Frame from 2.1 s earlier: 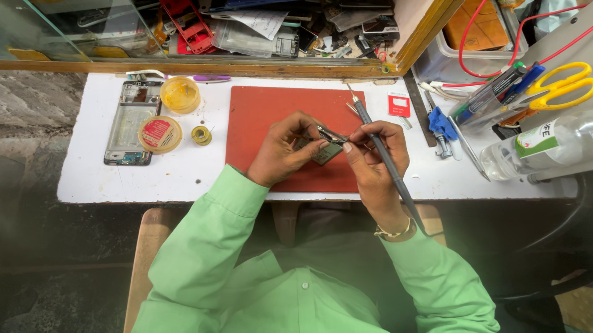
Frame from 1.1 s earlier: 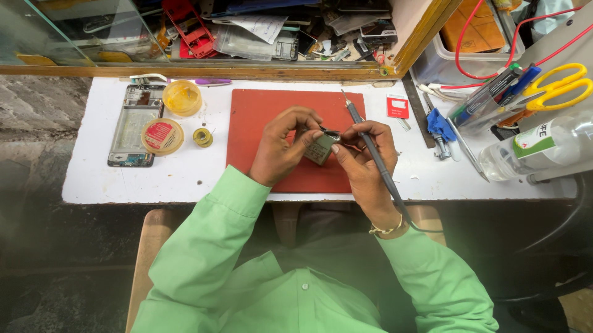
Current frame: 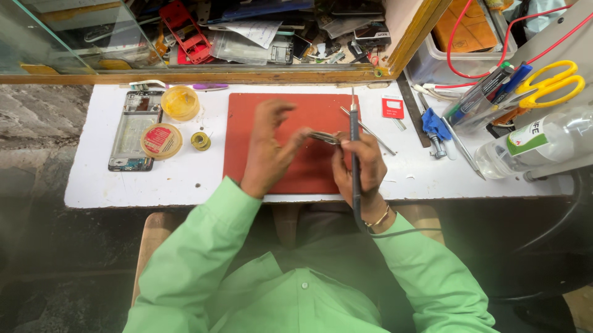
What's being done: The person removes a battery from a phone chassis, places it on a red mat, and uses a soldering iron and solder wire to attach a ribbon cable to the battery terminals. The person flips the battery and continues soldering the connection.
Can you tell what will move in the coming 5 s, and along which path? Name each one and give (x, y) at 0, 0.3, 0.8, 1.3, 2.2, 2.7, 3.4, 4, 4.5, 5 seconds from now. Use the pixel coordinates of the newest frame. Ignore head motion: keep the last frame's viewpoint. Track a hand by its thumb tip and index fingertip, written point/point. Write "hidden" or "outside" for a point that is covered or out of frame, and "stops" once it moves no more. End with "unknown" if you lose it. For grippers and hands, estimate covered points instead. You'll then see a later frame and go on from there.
phone battery with ribbon cable: (323, 139) (312, 143) (290, 129) stops
black soldering iron: (355, 153) (331, 158) (356, 155) (365, 162) (356, 180) stops
left hand: (304, 129)/(291, 116) (293, 132)/(294, 128) (285, 152)/(281, 142) (273, 169)/(288, 151) (271, 160)/(271, 153) (272, 170)/(282, 156) stops
right hand: (338, 144)/(348, 139) (324, 153)/(323, 155) (332, 141)/(340, 135) (346, 155)/(344, 147) (333, 176)/(332, 166) stops

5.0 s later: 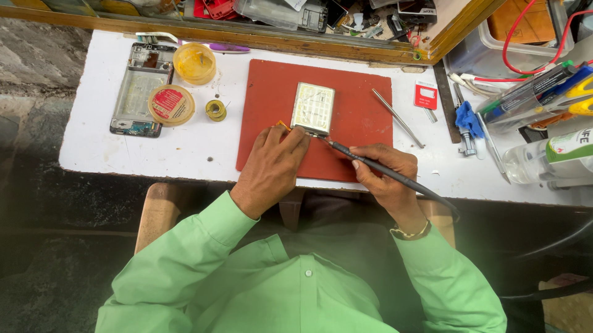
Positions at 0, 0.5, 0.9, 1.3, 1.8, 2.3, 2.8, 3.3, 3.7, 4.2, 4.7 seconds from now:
black soldering iron: (380, 168) (380, 169) (381, 170) (391, 161) (286, 186) (235, 177) (274, 155) (294, 130) stops
metal tweezers: (398, 118) (398, 118) (398, 118) (398, 118) (398, 118) (398, 118) (391, 106) (329, 146) stops
left hand: (293, 153)/(304, 132) (292, 154)/(303, 133) (292, 155)/(305, 134) (295, 159)/(306, 141) (282, 194)/(296, 191) (240, 182)/(248, 177) (278, 168)/(286, 156) (294, 145)/(299, 132) (293, 145)/(304, 130) stops
right hand: (356, 161)/(354, 149) (356, 160)/(355, 150) (358, 161)/(357, 150) (377, 156)/(386, 148) (283, 202)/(297, 167) (393, 147)/(396, 137) (393, 112)/(398, 112) (347, 154)/(345, 146) (345, 152)/(341, 144) stops

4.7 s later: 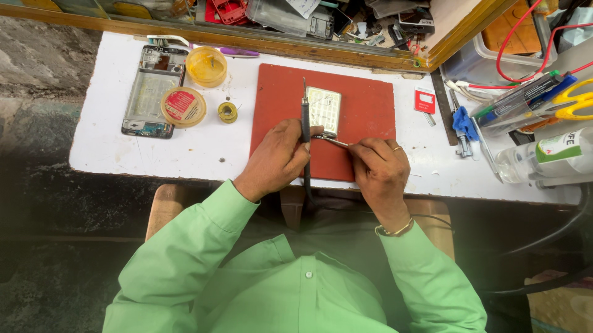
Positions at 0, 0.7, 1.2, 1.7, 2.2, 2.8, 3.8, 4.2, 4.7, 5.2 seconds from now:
black soldering iron: (306, 131) (305, 131) (306, 132) (304, 131) (305, 132) (305, 135) (406, 163) (420, 174) (421, 199) (436, 183)
metal tweezers: (339, 143) (338, 144) (337, 144) (336, 144) (339, 144) (415, 109) (428, 126) stops
small yellow solder wire spool: (227, 112) (227, 112) (227, 112) (227, 112) (227, 112) (227, 112) (227, 112) (227, 112) (227, 114) (243, 113)
left hand: (305, 147)/(316, 131) (305, 148)/(315, 130) (304, 149)/(315, 130) (303, 148)/(316, 130) (303, 149)/(316, 130) (305, 150)/(316, 133) (310, 157)/(295, 148) (231, 131)/(203, 105) (232, 123)/(215, 109) (253, 125)/(235, 111)
right hand: (355, 149)/(352, 145) (353, 152)/(352, 147) (352, 152)/(351, 146) (350, 151)/(350, 147) (354, 152)/(356, 147) (426, 113)/(428, 110) (400, 160)/(397, 141) (419, 172)/(413, 166) (414, 195)/(413, 184) (448, 193)/(435, 173)

